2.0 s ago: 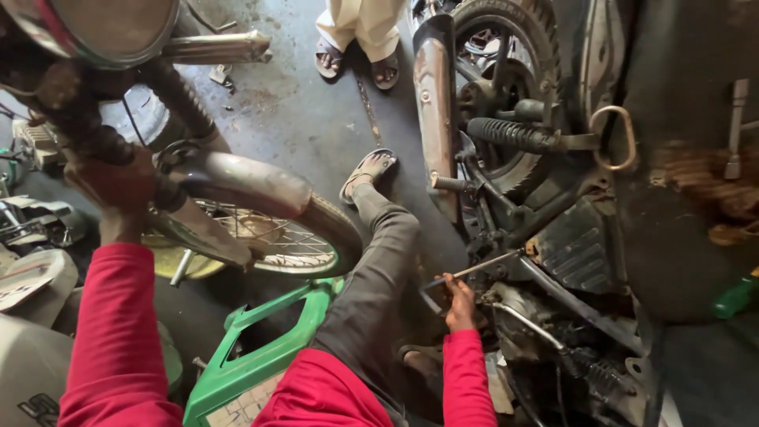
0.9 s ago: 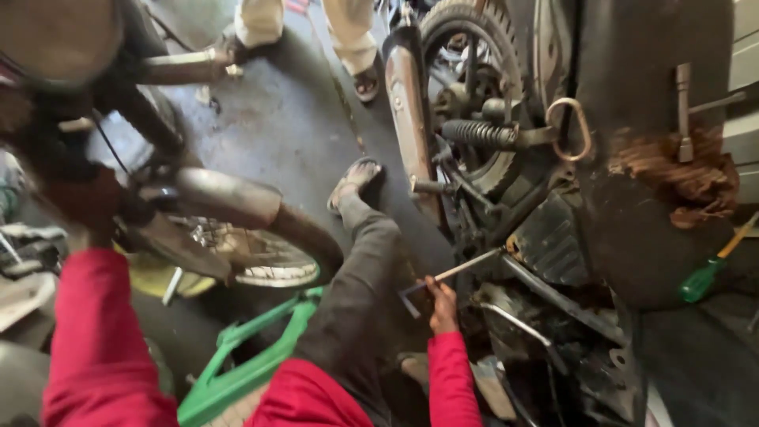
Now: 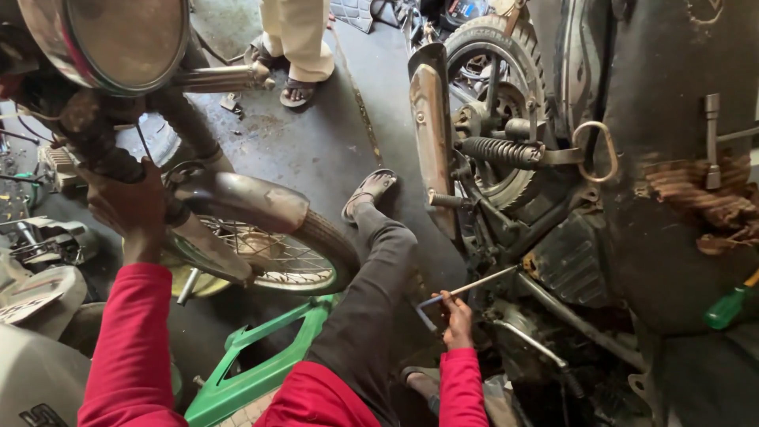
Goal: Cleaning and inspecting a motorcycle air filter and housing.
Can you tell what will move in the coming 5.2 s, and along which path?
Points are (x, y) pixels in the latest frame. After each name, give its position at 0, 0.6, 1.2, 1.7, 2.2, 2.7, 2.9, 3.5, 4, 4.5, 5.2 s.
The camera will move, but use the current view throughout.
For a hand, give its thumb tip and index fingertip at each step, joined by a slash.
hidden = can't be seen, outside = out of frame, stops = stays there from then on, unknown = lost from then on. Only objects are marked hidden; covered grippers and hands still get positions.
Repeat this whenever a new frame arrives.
T-handle socket wrench: (464, 289) (463, 289) (463, 291) (464, 298) (462, 303) (453, 297) (456, 298) (454, 295) (452, 296) (446, 303) (444, 298)
motorcycle with round headlight and silver fender: (178, 178) (171, 180) (171, 178) (167, 165) (162, 152) (241, 190) stops
left hand: (144, 171)/(97, 163) (140, 168)/(99, 167) (128, 168)/(84, 159) unknown
right hand: (445, 293)/(441, 293) (445, 292)/(441, 291) (446, 294)/(441, 294) (448, 303)/(443, 302) (445, 304)/(441, 303) (437, 300)/(432, 300) (433, 300)/(428, 300) (441, 294)/(432, 290) (426, 295)/(420, 297) (429, 303)/(424, 304) (434, 296)/(427, 294)

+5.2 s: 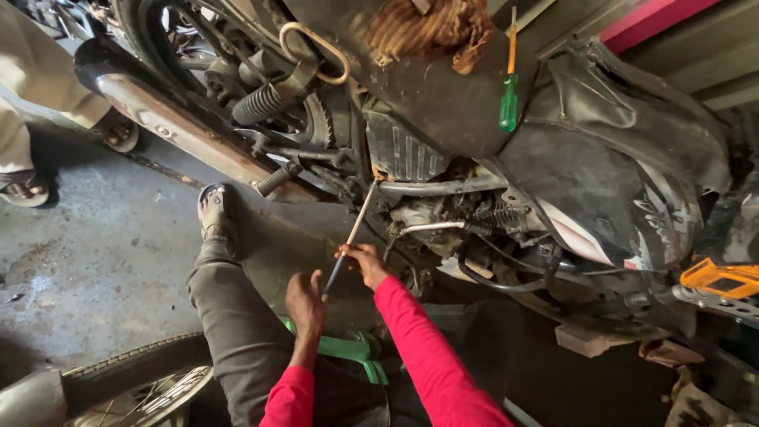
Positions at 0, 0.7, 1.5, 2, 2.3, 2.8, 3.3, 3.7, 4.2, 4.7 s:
left hand: (312, 273)/(301, 280) (341, 279)/(335, 265) (347, 282)/(342, 283) (344, 272)/(337, 265) (349, 274)/(341, 269) (345, 266)/(339, 260) (342, 255)/(340, 253) (347, 257)/(343, 258) (344, 256)/(338, 253) (343, 252)/(338, 246)

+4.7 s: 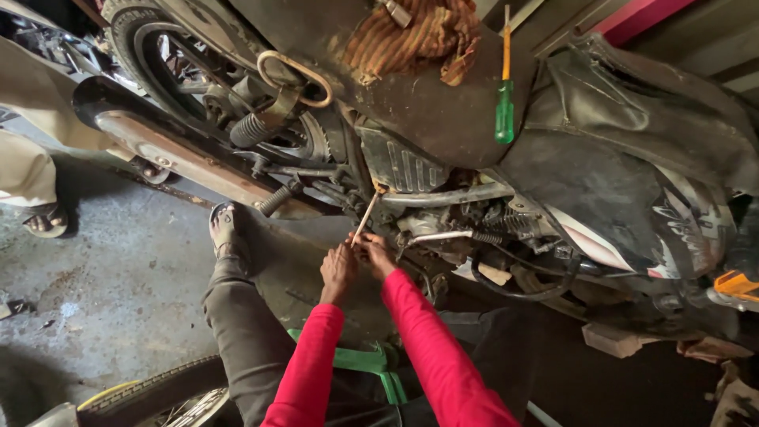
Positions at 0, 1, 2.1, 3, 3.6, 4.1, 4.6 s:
T-handle socket wrench: (357, 236) (361, 239) (362, 244) (359, 245) (359, 245) (357, 248) (355, 254)
left hand: (353, 253)/(348, 248) (359, 255)/(353, 252) (358, 262)/(352, 263) (359, 262)/(348, 257) (355, 262)/(350, 261) (352, 267)/(347, 265) (347, 284)/(342, 274)
right hand: (356, 237)/(349, 235) (357, 236)/(356, 235) (363, 232)/(354, 234) (357, 234)/(355, 238) (361, 234)/(354, 233) (358, 237)/(358, 240) (351, 255)/(349, 258)

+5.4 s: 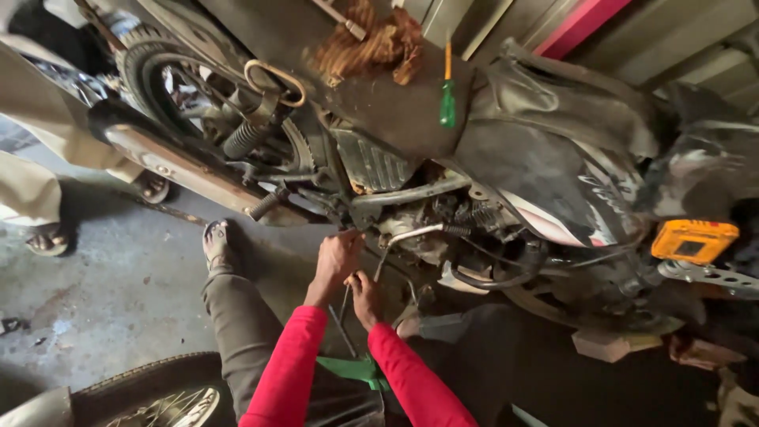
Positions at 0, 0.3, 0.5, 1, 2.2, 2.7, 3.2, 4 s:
T-handle socket wrench: (347, 293) (346, 290) (351, 287) (358, 283) (416, 235) (653, 19) outside outside
left hand: (363, 237)/(360, 234) (360, 238)/(357, 237) (363, 241)/(363, 238) (369, 240)/(364, 235) (298, 182)/(314, 189) outside (228, 35)/(260, 34) (364, 261)/(366, 256)
right hand: (349, 276)/(348, 280) (351, 273)/(355, 265) (358, 270)/(358, 260) (365, 253)/(364, 248) (412, 240)/(406, 237) outside unknown

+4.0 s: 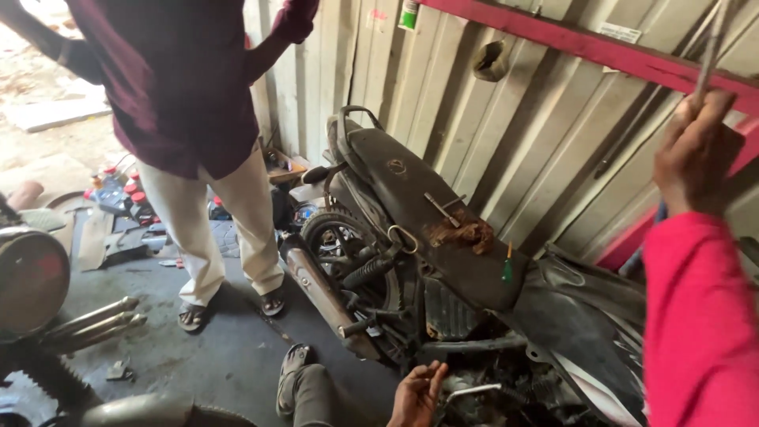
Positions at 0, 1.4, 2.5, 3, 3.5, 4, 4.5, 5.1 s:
T-handle socket wrench: (697, 101) (506, 359) (461, 377) (459, 378) (451, 383) (421, 407) (387, 417) (421, 315)
left hand: (425, 373)/(428, 367) (405, 365)/(414, 376) (424, 379)/(422, 391) (419, 382)/(409, 400) (415, 387)/(412, 403) (419, 423)/(417, 411) (401, 408)/(398, 415) (433, 323)/(430, 314)
right hand: (690, 123)/(692, 126) (509, 353)/(504, 351) (460, 364)/(456, 369) (459, 370)/(455, 375) (449, 379)/(447, 381) (415, 392)/(417, 384) (437, 378)/(439, 363) (495, 342)/(499, 346)

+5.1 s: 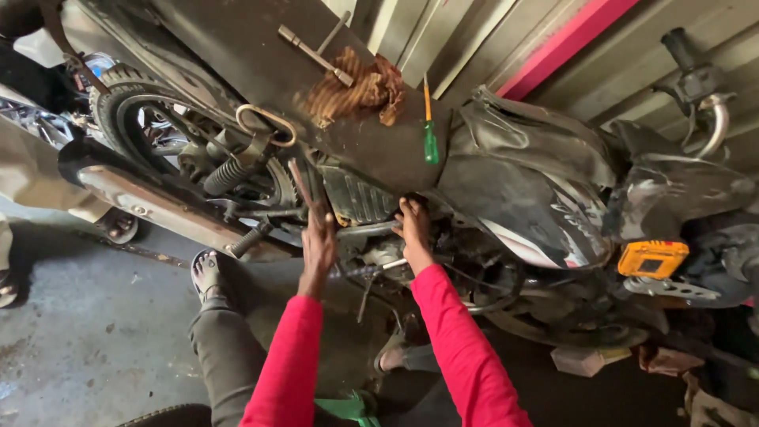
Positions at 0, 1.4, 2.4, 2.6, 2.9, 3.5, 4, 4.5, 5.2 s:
T-handle socket wrench: (312, 211) (314, 190) (319, 208) (330, 232) (331, 239) (404, 248) (404, 229) (363, 242) (363, 231)
left hand: (329, 216)/(323, 204) (325, 188)/(320, 178) (329, 214)/(321, 207) (337, 230)/(328, 221) (341, 238)/(338, 237) (329, 226)/(331, 230) (333, 230)/(337, 239) (327, 231)/(335, 241) (324, 232)/(336, 238)
right hand: (402, 201)/(406, 199) (396, 200)/(405, 198) (372, 206)/(406, 195) (375, 209)/(405, 195) (367, 241)/(386, 228) (388, 260)/(390, 258) (417, 238)/(414, 228) (401, 240)/(387, 226) (397, 233)/(389, 218)

